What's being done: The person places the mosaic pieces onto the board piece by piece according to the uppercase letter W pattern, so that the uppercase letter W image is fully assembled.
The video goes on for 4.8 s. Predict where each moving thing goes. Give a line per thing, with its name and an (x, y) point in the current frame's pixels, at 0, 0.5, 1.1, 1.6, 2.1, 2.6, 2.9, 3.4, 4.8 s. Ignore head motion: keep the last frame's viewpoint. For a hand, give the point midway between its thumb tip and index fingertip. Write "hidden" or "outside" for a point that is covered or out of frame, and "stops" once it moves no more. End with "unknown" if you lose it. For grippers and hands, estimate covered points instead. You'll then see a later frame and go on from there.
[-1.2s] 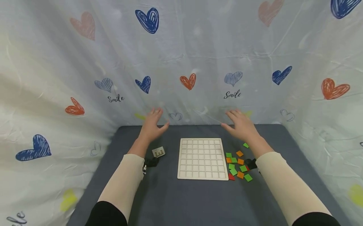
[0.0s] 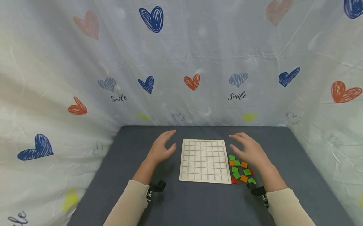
green square mosaic tile: (237, 163) (237, 163) (237, 163) (237, 163) (238, 162) (236, 155) (230, 151) (223, 151) (215, 153)
left hand: (174, 137) (175, 148) (179, 156) (180, 158) stops
right hand: (229, 142) (227, 150) (229, 152) (235, 160) (236, 163) (235, 157) (230, 152) (222, 152) (216, 154)

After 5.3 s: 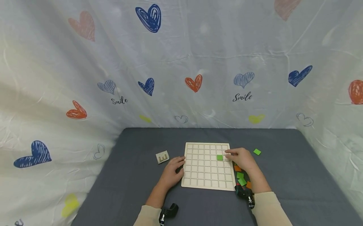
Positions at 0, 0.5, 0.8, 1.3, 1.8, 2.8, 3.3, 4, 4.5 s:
orange square mosaic tile: (250, 161) (250, 161) (250, 161) (249, 161) (249, 161) (233, 155) (225, 159) (220, 163) (220, 163)
right hand: (224, 154) (242, 148) (254, 149) (251, 161) (251, 163) (234, 156) (226, 160) (221, 163) (221, 164)

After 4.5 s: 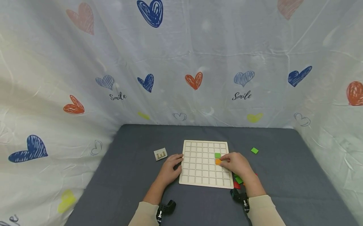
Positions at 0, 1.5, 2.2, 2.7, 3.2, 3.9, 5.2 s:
green square mosaic tile: (255, 151) (255, 151) (254, 151) (246, 148) (233, 154) (221, 166) (219, 168)
right hand: (219, 163) (250, 150) (257, 152) (247, 150) (234, 155) (221, 166) (219, 169)

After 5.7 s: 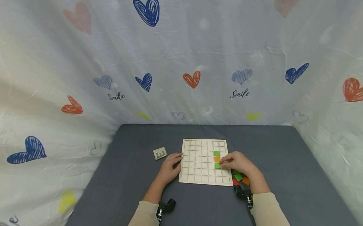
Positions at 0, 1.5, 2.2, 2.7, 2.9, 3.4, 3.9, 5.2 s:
red quarter-circle mosaic tile: (235, 182) (236, 183) (241, 184) (237, 176) (233, 169) (222, 169) (220, 175) (218, 172)
right hand: (219, 165) (234, 184) (238, 185) (234, 177) (232, 170) (220, 170) (217, 176) (217, 173)

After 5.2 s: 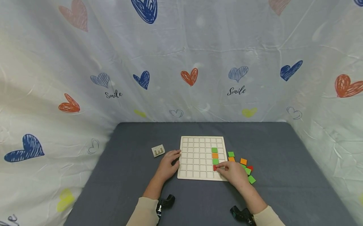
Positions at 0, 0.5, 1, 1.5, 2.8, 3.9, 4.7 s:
green square mosaic tile: (231, 154) (231, 154) (231, 154) (232, 156) (209, 167) stops
right hand: (215, 169) (227, 159) (234, 155) (234, 156) (210, 167) (211, 167) (234, 160)

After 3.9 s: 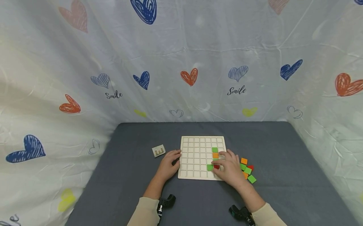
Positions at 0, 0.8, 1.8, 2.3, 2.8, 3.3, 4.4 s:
right hand: (212, 167) (234, 160) (232, 161) (233, 161) (233, 164) (234, 164) (226, 158)

